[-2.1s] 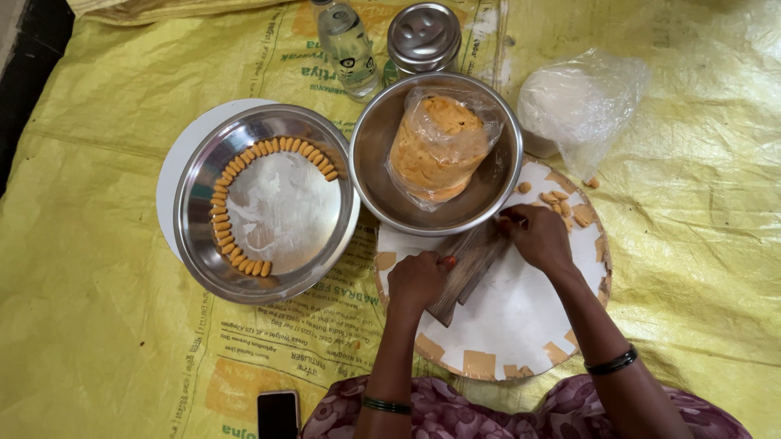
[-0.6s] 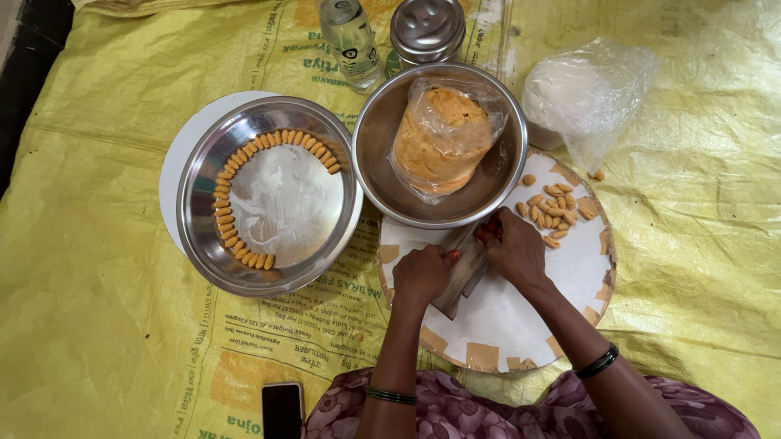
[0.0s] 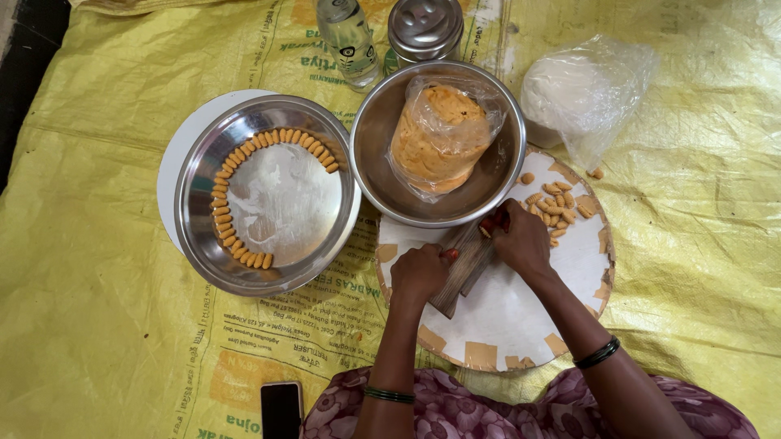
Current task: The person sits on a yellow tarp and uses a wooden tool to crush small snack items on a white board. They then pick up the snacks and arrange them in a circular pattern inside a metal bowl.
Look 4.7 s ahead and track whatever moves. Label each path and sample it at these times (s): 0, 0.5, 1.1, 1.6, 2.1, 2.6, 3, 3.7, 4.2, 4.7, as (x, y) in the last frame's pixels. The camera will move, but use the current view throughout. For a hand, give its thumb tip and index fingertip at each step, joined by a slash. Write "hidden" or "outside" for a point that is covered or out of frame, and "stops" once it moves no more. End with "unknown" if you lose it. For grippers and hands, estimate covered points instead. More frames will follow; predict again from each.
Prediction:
small orange dough piece: (484, 232) (490, 227) (496, 221) (500, 218) (525, 207) hidden hidden hidden hidden hidden
small orange dough piece: (527, 178) (527, 178) (527, 178) (527, 178) (527, 178) (528, 179) (516, 207) hidden hidden hidden
right hand: (492, 226)/(497, 215) (500, 221)/(504, 212) (497, 211)/(512, 210) (515, 214)/(508, 210) (518, 207)/(527, 202) (533, 188)/(533, 175) (516, 209)/(514, 199) (479, 242)/(488, 238) (477, 241)/(493, 231) (479, 234)/(497, 229)

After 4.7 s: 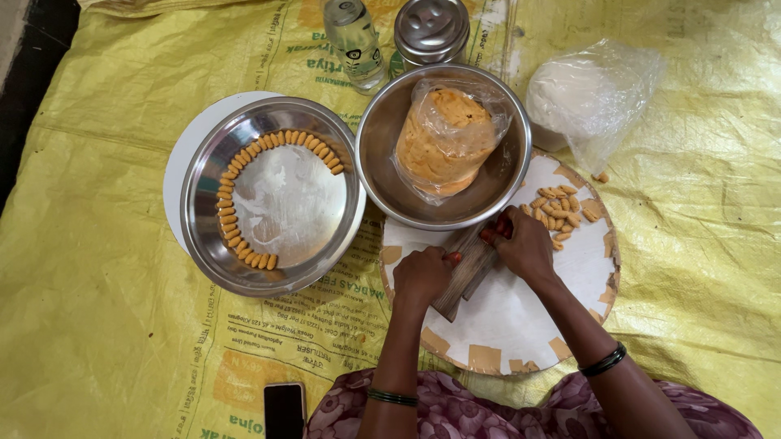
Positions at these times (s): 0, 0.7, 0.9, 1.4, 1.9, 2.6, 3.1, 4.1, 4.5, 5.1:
small orange dough piece: hidden (490, 232) (491, 228) (498, 223) (506, 218) (555, 190) hidden hidden hidden hidden
right hand: (483, 235)/(500, 229) (490, 225)/(506, 224) (490, 221)/(509, 222) (498, 213)/(515, 217) (517, 211)/(518, 207) (542, 191)/(554, 185) (525, 193)/(527, 179) (483, 241)/(489, 233) (481, 244)/(489, 236) (481, 238)/(500, 230)

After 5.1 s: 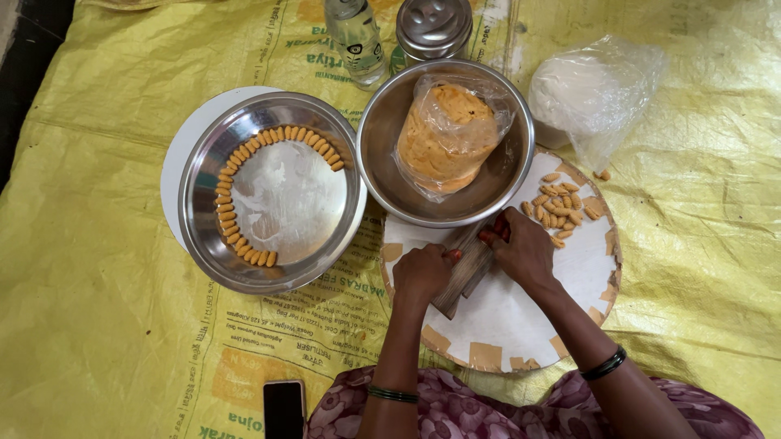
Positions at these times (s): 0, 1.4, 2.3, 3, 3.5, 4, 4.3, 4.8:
right hand: (481, 236)/(499, 228) (494, 217)/(512, 217) (505, 219)/(513, 221) (536, 189)/(535, 179) (509, 205)/(515, 199) (486, 240)/(487, 233) (480, 242)/(484, 237) (482, 238)/(493, 228)

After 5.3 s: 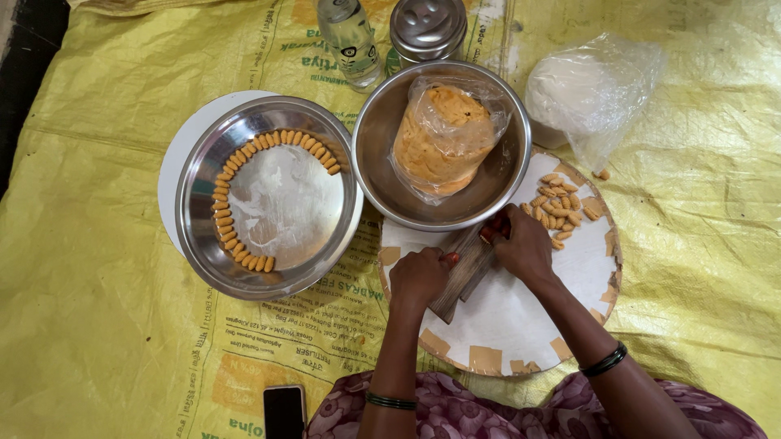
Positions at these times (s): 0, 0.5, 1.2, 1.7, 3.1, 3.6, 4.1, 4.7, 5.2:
wide steel pan with ring of snacks: (269, 198) (269, 198) (269, 198) (269, 198) (269, 198) (269, 198) (269, 198) (275, 210) (248, 194)
ridged wooden paddle: (464, 270) (466, 271) (470, 270) (471, 269) (478, 251) (471, 262) (473, 263) (477, 268) (485, 272)
small orange dough piece: hidden (488, 235) (498, 227) (505, 221) hidden hidden hidden hidden hidden
left hand: (454, 253)/(440, 268) (454, 256)/(441, 271) (453, 254)/(440, 266) (455, 254)/(441, 263) (449, 253)/(430, 252) (415, 238)/(405, 239) (425, 224)/(422, 215) (338, 234)/(335, 236) (320, 264)/(317, 256)
right hand: (486, 232)/(496, 222) (499, 230)/(503, 218) (500, 218)/(514, 218) (521, 217)/(510, 209) (502, 247)/(511, 244) (495, 254)/(500, 253) (498, 252)/(506, 251) (503, 253)/(512, 254) (514, 259)/(519, 260)

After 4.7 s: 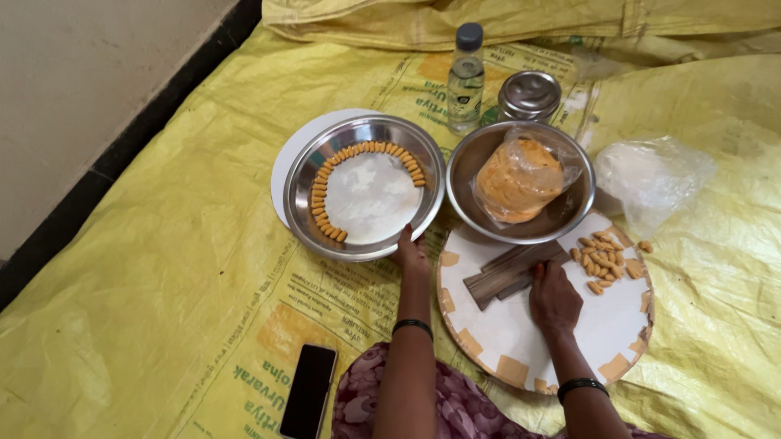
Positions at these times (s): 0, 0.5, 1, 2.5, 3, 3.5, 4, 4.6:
wide steel pan with ring of snacks: (364, 188) (359, 164) (484, 182) (488, 164) stops
ridged wooden paddle: (514, 273) (519, 276) (515, 284) (504, 286) stops
left hand: (402, 224)/(396, 228) (388, 236)/(385, 232) (464, 260)/(458, 250) (483, 250)/(465, 236) (480, 250)/(457, 235) stops
right hand: (539, 266)/(545, 272) (547, 273)/(550, 278) (551, 271)/(555, 271) (527, 216)/(523, 207) (527, 216)/(522, 211) (533, 220)/(528, 220) (533, 220)/(527, 220) (537, 220)/(525, 212)

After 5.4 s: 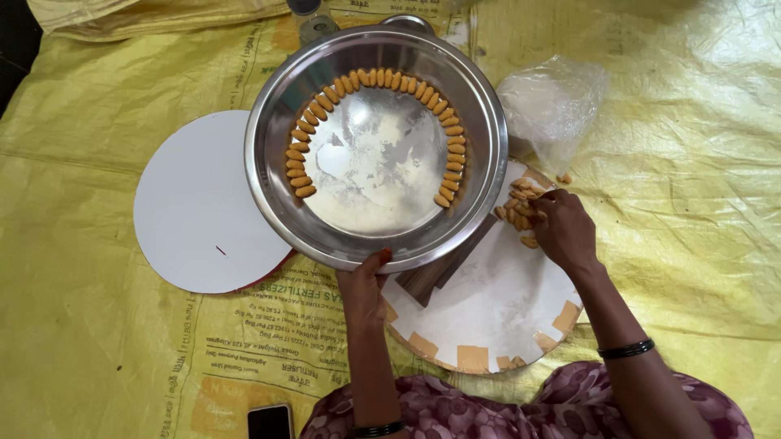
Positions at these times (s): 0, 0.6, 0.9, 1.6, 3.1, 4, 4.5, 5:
right hand: (537, 221)/(533, 204) (504, 204)/(500, 187) (437, 208)/(426, 195) (437, 205)/(431, 199) (530, 250)/(528, 243) (423, 215)/(414, 207) (433, 204)/(417, 204) (432, 206)/(417, 203)

